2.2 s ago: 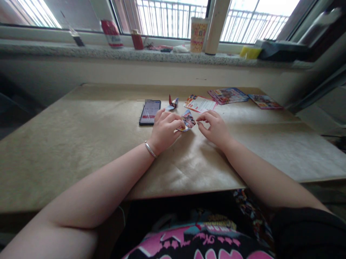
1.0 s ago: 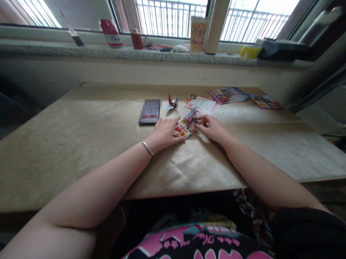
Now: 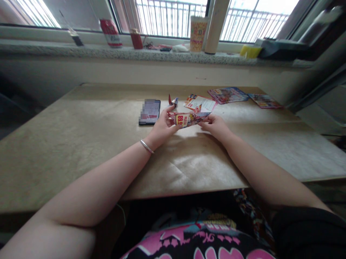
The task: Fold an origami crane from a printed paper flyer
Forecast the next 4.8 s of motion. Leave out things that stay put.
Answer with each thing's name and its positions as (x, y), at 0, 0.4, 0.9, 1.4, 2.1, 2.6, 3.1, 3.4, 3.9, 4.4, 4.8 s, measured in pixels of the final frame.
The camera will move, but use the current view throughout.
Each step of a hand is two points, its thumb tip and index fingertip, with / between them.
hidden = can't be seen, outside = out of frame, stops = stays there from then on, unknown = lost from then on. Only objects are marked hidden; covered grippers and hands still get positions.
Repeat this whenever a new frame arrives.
folded printed paper flyer: (190, 119) (190, 114) (189, 117) (190, 123) (188, 122) (188, 120) (185, 123) (186, 124) (186, 124) (185, 120) (185, 118)
left hand: (181, 126)/(176, 107) (184, 126)/(184, 121) (181, 126)/(180, 128) (178, 123)/(178, 122) (180, 126)/(181, 125) (181, 123)/(185, 121) (183, 125)/(184, 123) (184, 122)/(185, 123) (185, 121)/(183, 122) (186, 122)/(182, 117) (188, 127)/(184, 114)
right hand: (197, 124)/(202, 125) (194, 122)/(203, 123) (195, 123)/(202, 124) (198, 127)/(196, 126) (194, 125)/(197, 119) (193, 125)/(198, 126) (191, 124)/(192, 124) (190, 125)/(192, 126) (187, 126)/(191, 126) (188, 125)/(189, 122) (187, 126)/(189, 123)

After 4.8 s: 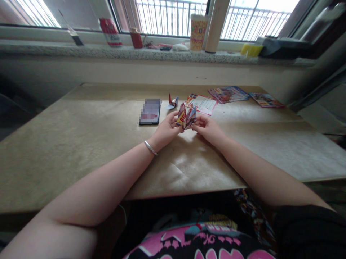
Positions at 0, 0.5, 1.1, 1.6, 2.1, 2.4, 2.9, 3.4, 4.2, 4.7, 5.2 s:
folded printed paper flyer: (186, 118) (186, 116) (187, 117) (187, 119) (188, 121) (186, 123) (187, 124) (187, 125) (182, 126) (181, 128) (182, 129)
left hand: (189, 126)/(184, 114) (189, 127)/(185, 119) (188, 132)/(187, 120) (190, 130)/(188, 119) (188, 127)/(189, 121) (187, 122)/(186, 120) (185, 121)/(183, 120) (188, 122)/(184, 121) (183, 119)/(179, 119) (183, 120)/(179, 121) (184, 122)/(181, 122)
right hand: (188, 126)/(190, 123) (187, 126)/(191, 124) (186, 129)/(186, 123) (186, 130)/(185, 123) (186, 128)/(186, 124) (187, 126)/(190, 126) (190, 124)/(191, 123) (188, 125)/(191, 125) (180, 120)/(185, 121) (182, 121)/(185, 122) (182, 123)/(186, 123)

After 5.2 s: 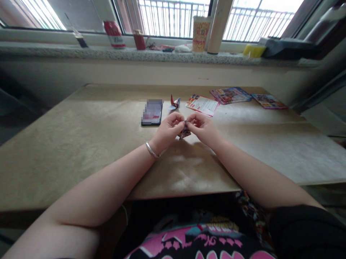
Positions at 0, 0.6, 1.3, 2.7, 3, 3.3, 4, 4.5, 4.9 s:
left hand: (186, 124)/(183, 124) (188, 125)/(185, 119) (186, 128)/(188, 116) (183, 132)/(187, 123) (185, 133)/(188, 123) (186, 134)/(187, 125) (186, 133)/(186, 126) (187, 133)/(187, 122) (184, 128)/(187, 121)
right hand: (184, 124)/(188, 124) (187, 124)/(187, 120) (186, 127)/(189, 123) (184, 135)/(187, 125) (184, 136)/(187, 125) (184, 136)/(187, 124) (184, 136)/(186, 120) (188, 128)/(186, 119) (190, 128)/(186, 119)

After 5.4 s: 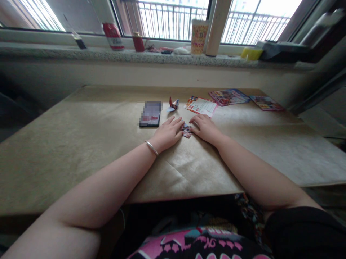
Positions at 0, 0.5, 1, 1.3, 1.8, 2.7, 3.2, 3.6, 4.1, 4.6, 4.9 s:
left hand: (182, 131)/(184, 123) (182, 133)/(186, 126) (180, 132)/(183, 126) (180, 132)/(181, 127) (180, 131)/(179, 132) (180, 131)/(181, 128) (179, 131)/(180, 132) (177, 131)/(177, 132) (176, 131)/(175, 132) stops
right hand: (190, 128)/(189, 123) (185, 136)/(186, 129) (193, 133)/(189, 131) (196, 131)/(191, 131) (193, 130)/(191, 131) (192, 131)/(189, 127) (190, 133)/(189, 132) (190, 132)/(189, 132) (193, 132)/(193, 133) (196, 132)/(197, 133) (197, 133)/(198, 134)

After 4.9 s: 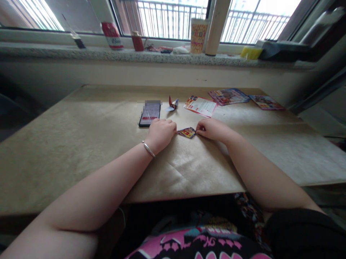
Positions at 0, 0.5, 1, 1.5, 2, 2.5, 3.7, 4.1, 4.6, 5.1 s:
left hand: (176, 131)/(173, 132) (175, 131)/(174, 133) (180, 131)/(178, 133) (176, 129)/(178, 130) (182, 133)/(184, 129) (179, 128)/(180, 130) (176, 132)/(177, 135) (177, 130)/(177, 133) (181, 130)/(183, 131) (183, 134)/(180, 133)
right hand: (197, 132)/(197, 133) (188, 133)/(188, 133) (188, 133)/(189, 135) (192, 131)/(190, 129) (190, 128)/(191, 128) (189, 127)/(188, 129) (192, 134)/(189, 135) (186, 136)/(188, 138) (187, 137)/(187, 135) (186, 141)/(187, 136)

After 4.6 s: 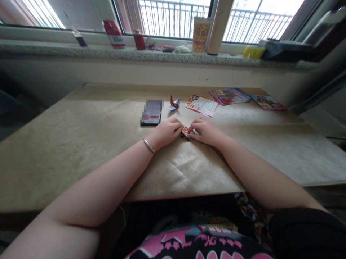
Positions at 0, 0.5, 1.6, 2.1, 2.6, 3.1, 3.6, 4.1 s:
left hand: (183, 129)/(184, 131) (185, 133)/(182, 132) (184, 133)/(183, 133) (184, 132)/(187, 127) (187, 136)/(187, 125) (184, 132)/(187, 125) (188, 136)/(190, 130) (187, 141)/(191, 129)
right hand: (188, 136)/(189, 134) (188, 140)/(189, 135) (189, 134)/(185, 126) (188, 135)/(185, 122) (188, 133)/(186, 122) (191, 130)/(186, 122) (192, 128)/(189, 120) (192, 128)/(191, 122)

